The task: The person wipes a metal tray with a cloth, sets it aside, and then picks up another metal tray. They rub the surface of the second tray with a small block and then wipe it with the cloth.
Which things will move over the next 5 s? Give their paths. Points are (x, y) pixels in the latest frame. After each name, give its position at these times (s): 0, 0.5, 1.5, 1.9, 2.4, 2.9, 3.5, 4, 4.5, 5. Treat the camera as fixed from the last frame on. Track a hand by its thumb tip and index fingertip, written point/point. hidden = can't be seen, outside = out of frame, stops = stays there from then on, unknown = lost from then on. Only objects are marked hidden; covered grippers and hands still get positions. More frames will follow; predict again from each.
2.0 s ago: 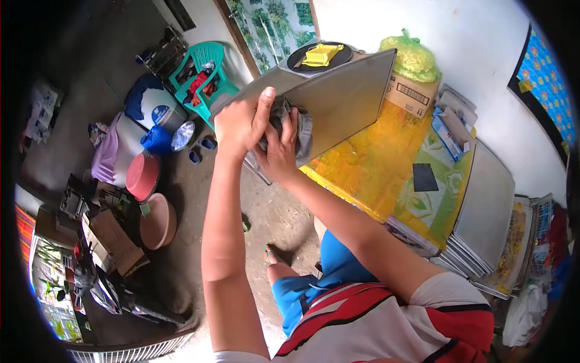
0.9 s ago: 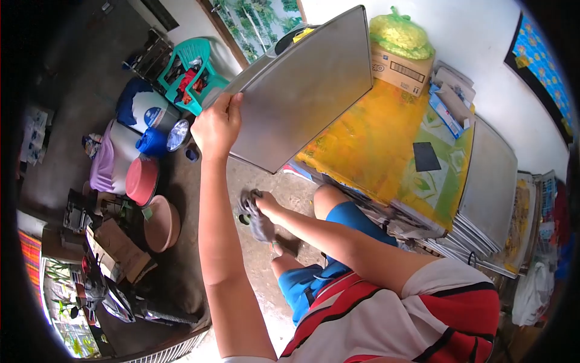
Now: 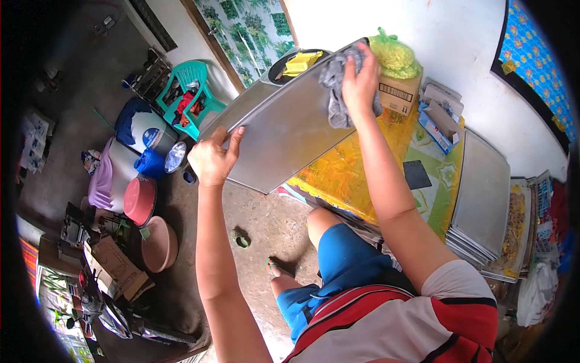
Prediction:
rectangular metal baking tray: (290, 123) (291, 118) (295, 123) (285, 117) (278, 123) (266, 132) (268, 125) (265, 122) (270, 129) (271, 128)
gray cloth: (341, 87) (348, 136) (316, 166) (315, 120) (327, 95) (279, 99) (332, 111) (291, 178) (254, 197) (278, 217)
left hand: (242, 129)/(225, 142) (234, 126)/(219, 141) (248, 114)/(232, 125) (245, 110)/(229, 120) (235, 118)/(221, 133) (225, 124)/(215, 140) (216, 135)/(209, 154) (218, 131)/(210, 148) (231, 123)/(226, 130) (234, 114)/(227, 119)
right hand: (349, 58)/(358, 47) (361, 117)/(367, 112) (328, 145)/(336, 135) (302, 113)/(323, 110) (322, 85)/(336, 80) (271, 102)/(269, 77) (335, 93)/(344, 93) (286, 171)/(295, 167) (228, 208)/(219, 193) (280, 216)/(274, 209)

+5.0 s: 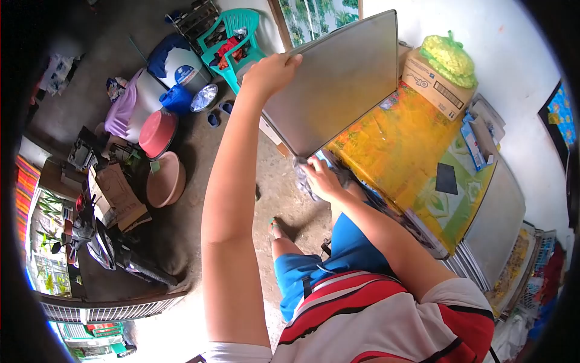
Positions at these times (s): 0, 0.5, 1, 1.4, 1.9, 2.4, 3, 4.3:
rectangular metal baking tray: (333, 83) (329, 77) (340, 72) (342, 72) (330, 84) (330, 78) (337, 86) (339, 77)
gray cloth: (306, 177) (294, 142) (325, 109) (304, 114) (386, 46) (374, 103) (295, 214) (290, 118)
left hand: (301, 57)/(288, 62) (295, 56)/(282, 65) (300, 59)/(290, 67) (294, 59)/(284, 69) (287, 75)/(272, 91) (272, 81)/(260, 98) (286, 74)/(270, 87) (286, 60)/(281, 66)
right hand: (309, 177)/(304, 167) (292, 142)/(310, 123) (322, 97)/(345, 87) (291, 113)/(309, 87) (385, 25)/(397, 21) (385, 85)/(384, 82) (290, 186)/(295, 178) (264, 114)/(273, 92)

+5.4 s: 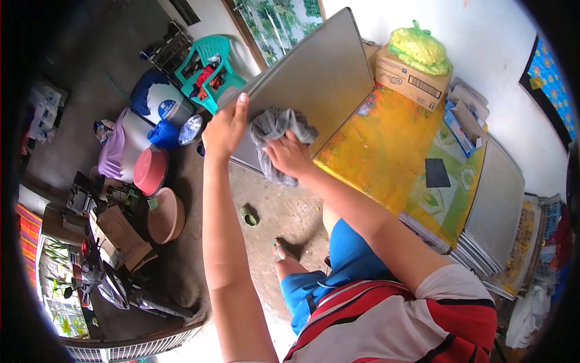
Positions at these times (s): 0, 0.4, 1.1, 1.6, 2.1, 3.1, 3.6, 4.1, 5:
rectangular metal baking tray: (306, 91) (296, 108) (298, 101) (321, 103) (355, 110) (307, 95) (290, 90) (274, 122) (275, 94)
gray cloth: (279, 136) (345, 60) (276, 199) (283, 146) (315, 157) (342, 152) (306, 163) (314, 189) (316, 197)
left hand: (244, 95)/(240, 105) (247, 112)/(235, 125) (241, 110)/(234, 119) (275, 92)/(273, 94) (298, 127)/(286, 123) (228, 155)/(218, 161) (239, 154)/(230, 166) (259, 170)/(260, 169) (279, 135)/(266, 123)
right hand: (266, 149)/(261, 135) (346, 35)/(364, 28) (282, 184)/(298, 171) (239, 170)/(235, 164) (313, 178)/(314, 154) (331, 144)/(331, 131) (315, 149)/(306, 149) (323, 169)/(312, 171) (324, 174)/(313, 175)

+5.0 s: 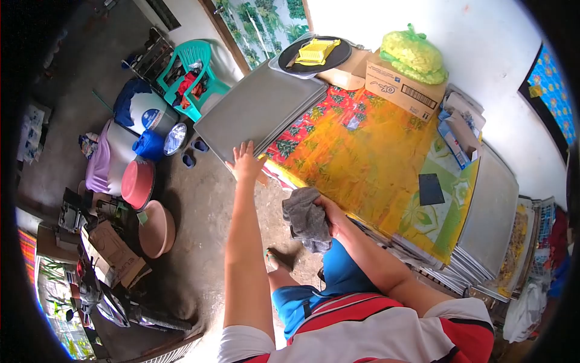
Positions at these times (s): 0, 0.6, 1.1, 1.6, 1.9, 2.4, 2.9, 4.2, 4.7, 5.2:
gray cloth: (306, 218) (323, 182) (373, 154) (383, 136) stops
rectangular metal baking tray: (490, 209) (490, 209) (490, 209) (483, 210) (481, 212) (503, 222) (465, 180) (325, 182) (320, 183) (317, 185)
small flat black scraper block: (430, 189) (430, 189) (430, 189) (430, 189) (430, 189) (430, 189) (430, 189) (430, 189) (428, 187) (385, 134)
left hand: (264, 156)/(250, 143) (335, 202)/(321, 189) (398, 127)/(378, 119) (474, 233)/(465, 223) (468, 231)/(460, 224) (457, 226)/(451, 221) (421, 209)/(428, 211) (271, 233)/(285, 222) (301, 261)/(288, 247) (315, 268)/(292, 252)
right hand: (313, 200)/(302, 201) (341, 185)/(325, 178) (472, 199)/(479, 190) (503, 245)/(507, 252) (505, 246)/(505, 253) (535, 252)/(533, 257) (516, 224)/(505, 226) (416, 184)/(434, 174) (421, 186)/(440, 174) (381, 138)/(395, 121)

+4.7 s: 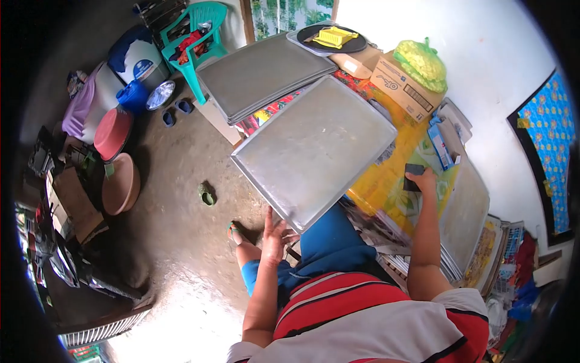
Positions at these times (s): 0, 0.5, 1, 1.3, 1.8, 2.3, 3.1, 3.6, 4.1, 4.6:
small flat black scraper block: (413, 177) (386, 117) (352, 128) (358, 125) (367, 124) (321, 160) (356, 113) (318, 119) (300, 124) (313, 100)
left hand: (284, 222)/(271, 207) (298, 232)/(274, 214) (295, 231)/(273, 210) (296, 231)/(273, 211) (294, 232)/(272, 213) (294, 232)/(271, 212) (292, 234)/(272, 212) (294, 232)/(270, 212) (292, 233)/(269, 212) (291, 228)/(261, 204)
right hand: (407, 174)/(425, 169) (381, 121)/(396, 109) (346, 132)/(360, 119) (347, 125)/(363, 115) (358, 125)/(377, 114) (319, 165)/(331, 147) (350, 115)/(367, 107) (316, 127)/(326, 109) (298, 133)/(308, 116) (309, 103)/(322, 93)

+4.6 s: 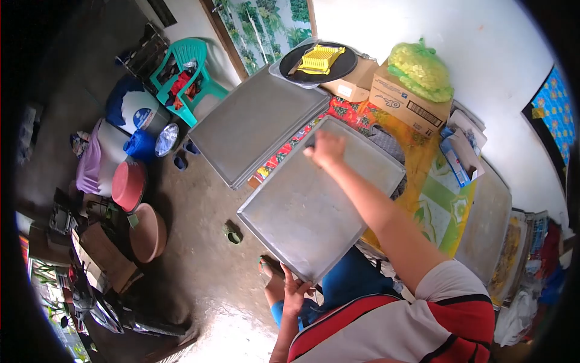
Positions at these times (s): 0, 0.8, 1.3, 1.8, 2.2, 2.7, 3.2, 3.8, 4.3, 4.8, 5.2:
rectangular metal baking tray: (319, 195) (320, 200) (320, 207) (317, 211) (321, 209) (321, 206) (323, 204) (323, 204) stops
small flat black scraper block: (311, 144) (278, 206) (266, 233) (383, 180) (357, 191) (311, 221) (287, 239) (339, 218) (314, 244) (392, 150) (355, 130)
left hand: (310, 283)/(278, 264) (308, 282)/(281, 263) (311, 279)/(286, 259) (313, 280)/(310, 266) (313, 280)/(310, 266) (313, 281)/(311, 268) (314, 279)/(311, 268) (314, 278)/(311, 267) (314, 279)/(312, 268) (314, 281)/(289, 264) (314, 281)/(288, 264)
right hand: (307, 151)/(319, 135) (280, 217)/(282, 196) (265, 241)/(273, 217) (373, 181)/(392, 167) (351, 198)/(368, 182) (310, 225)/(319, 209) (283, 249)/(292, 226) (339, 226)/(353, 199) (311, 254)/(318, 227) (385, 152)/(405, 139) (349, 136)/(363, 116)

